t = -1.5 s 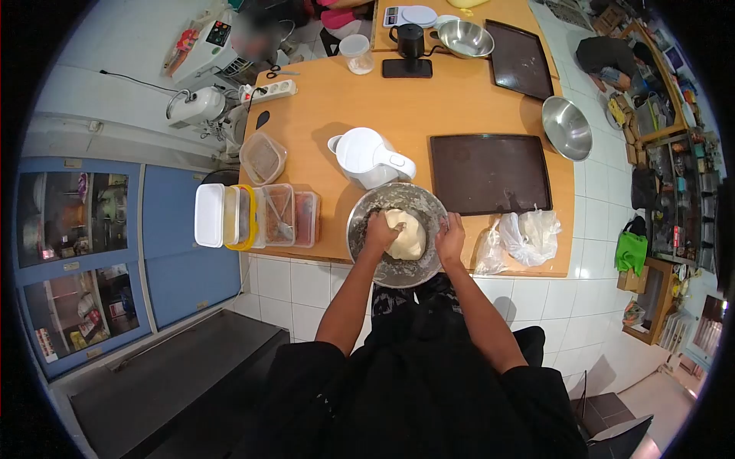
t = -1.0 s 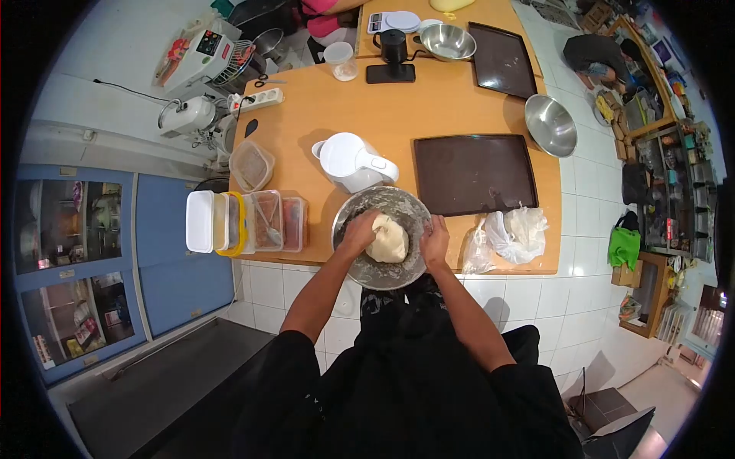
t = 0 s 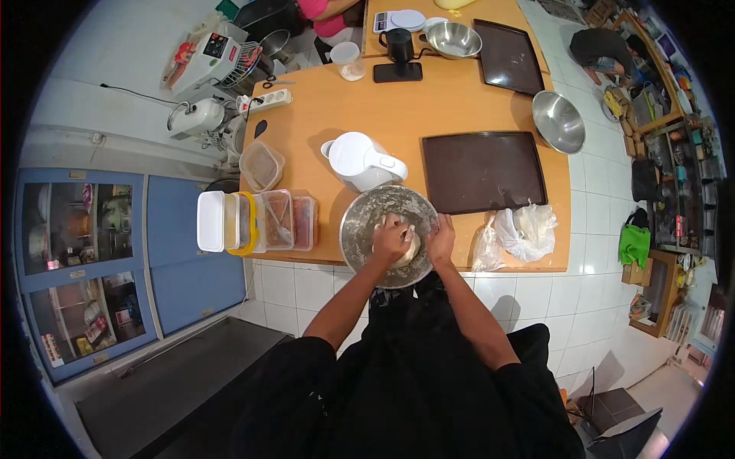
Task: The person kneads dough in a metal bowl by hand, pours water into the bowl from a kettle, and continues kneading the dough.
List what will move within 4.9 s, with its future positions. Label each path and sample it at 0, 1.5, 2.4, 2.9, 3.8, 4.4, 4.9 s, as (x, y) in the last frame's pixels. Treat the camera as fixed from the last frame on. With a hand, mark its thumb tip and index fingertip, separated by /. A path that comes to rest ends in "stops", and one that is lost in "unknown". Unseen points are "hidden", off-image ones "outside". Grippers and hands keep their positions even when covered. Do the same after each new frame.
lump of pale dough: (401, 244) (395, 232) (398, 244) (382, 224) (389, 239) (390, 231) (389, 242)
left hand: (411, 231)/(406, 228) (408, 215)/(408, 209) (398, 248)/(389, 226) (374, 226)/(378, 213) (416, 226)/(410, 221) (415, 215)/(412, 209) (406, 246)/(406, 223)

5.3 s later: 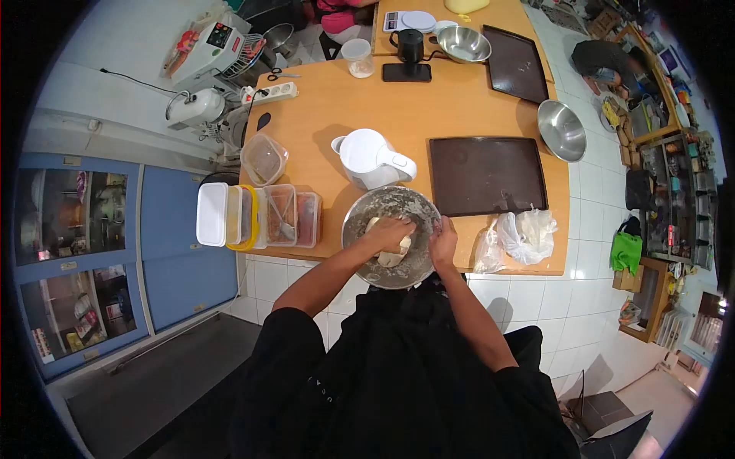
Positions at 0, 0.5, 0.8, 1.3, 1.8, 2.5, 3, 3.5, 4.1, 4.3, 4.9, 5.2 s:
left hand: (401, 249)/(410, 231) (407, 243)/(401, 236) (403, 246)/(398, 238) (410, 235)/(404, 233) (414, 222)/(410, 221) (398, 218)/(393, 206) (390, 241)/(376, 231) (376, 234)/(369, 226) (398, 239)/(388, 228) (412, 239)/(395, 230) (390, 224)/(386, 226) (407, 236)/(398, 233)
right hand: (438, 227)/(438, 222) (437, 224)/(438, 222) (437, 224)/(438, 223) (437, 225)/(436, 219) (435, 221)/(435, 216) (437, 226)/(437, 219) (436, 225)/(437, 221) (433, 231)/(434, 225) (427, 230)/(429, 221) (427, 228)/(425, 221) stops

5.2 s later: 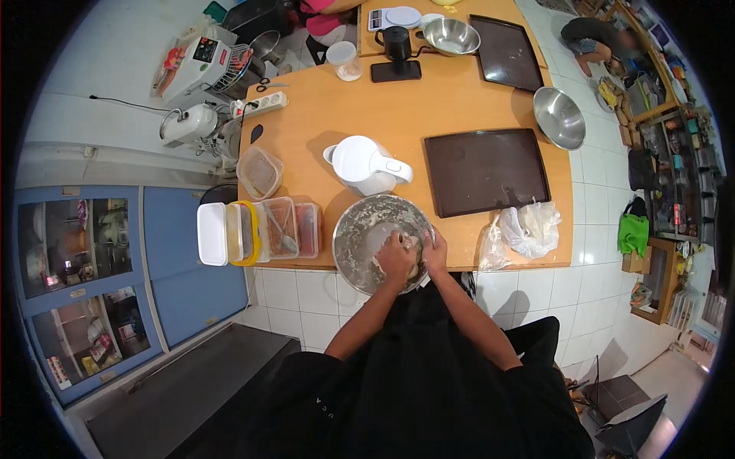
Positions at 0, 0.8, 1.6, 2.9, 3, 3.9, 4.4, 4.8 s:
lump of pale dough: (397, 257) (385, 237) (388, 241) (377, 255) (377, 258) (383, 249) (385, 241) (385, 240)
left hand: (408, 240)/(399, 237) (405, 229)/(398, 223) (398, 243)/(397, 217) (376, 278)/(385, 261) (382, 279)/(386, 260) (399, 241)/(394, 240) (404, 225)/(399, 223) (404, 219)/(399, 213)

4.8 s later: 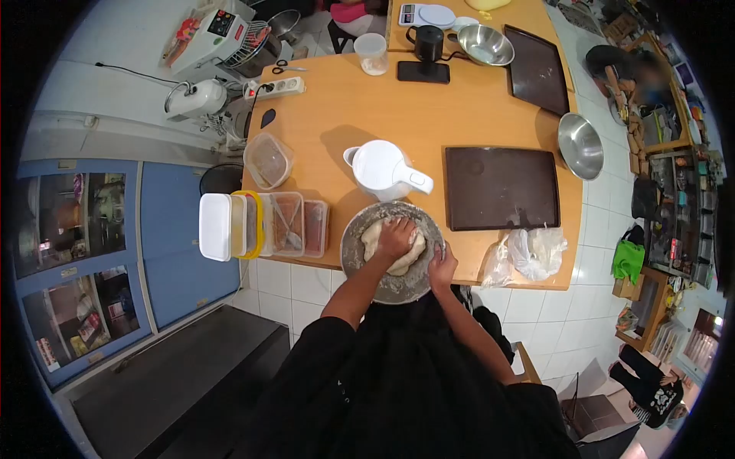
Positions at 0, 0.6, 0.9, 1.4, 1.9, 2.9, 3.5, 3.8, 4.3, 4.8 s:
left hand: (415, 228)/(411, 221) (390, 257)/(400, 236) (395, 260)/(407, 244) (395, 243)/(413, 230) (395, 272)/(398, 257) (406, 244)/(400, 237) (411, 236)/(408, 228) (410, 243)/(409, 225) (374, 247)/(372, 231) (387, 250)/(386, 237)

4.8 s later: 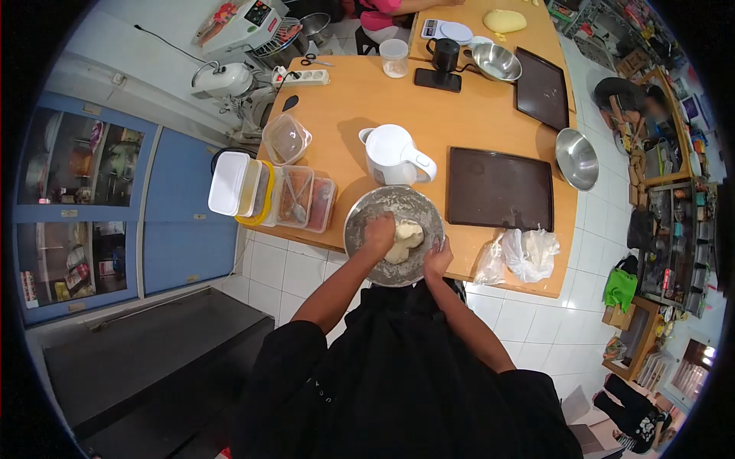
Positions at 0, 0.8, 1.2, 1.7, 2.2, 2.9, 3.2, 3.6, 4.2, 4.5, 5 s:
lump of pale dough: (401, 240) (403, 242) (406, 245) (396, 243) (390, 234) (394, 243) (397, 246) (392, 247) (387, 246) (384, 239) (383, 233)
left hand: (387, 232)/(387, 220) (414, 241)/(410, 223) (412, 223)/(405, 215) (417, 240)/(411, 231) (416, 235)/(413, 220) (396, 244)/(403, 228) (393, 243)/(401, 228) (393, 262)/(398, 248) (405, 252)/(402, 241) (412, 247)/(408, 238) (415, 241)/(413, 235)

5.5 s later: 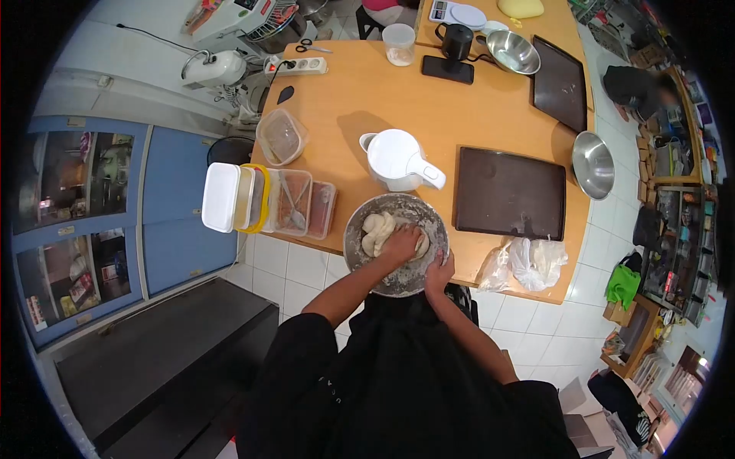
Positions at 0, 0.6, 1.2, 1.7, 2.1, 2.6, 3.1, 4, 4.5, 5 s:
lump of pale dough: (389, 236) (400, 241) (401, 243) (405, 246) (410, 248) (400, 260) (393, 245) (396, 245) stops
left hand: (418, 242)/(416, 231) (390, 245)/(378, 220) (380, 241)/(378, 232) (417, 249)/(408, 238) (417, 234)/(413, 229) (427, 242)/(419, 243) (421, 234)/(416, 229) (396, 229)/(397, 214) (395, 249)/(390, 223) (394, 254)/(378, 244)

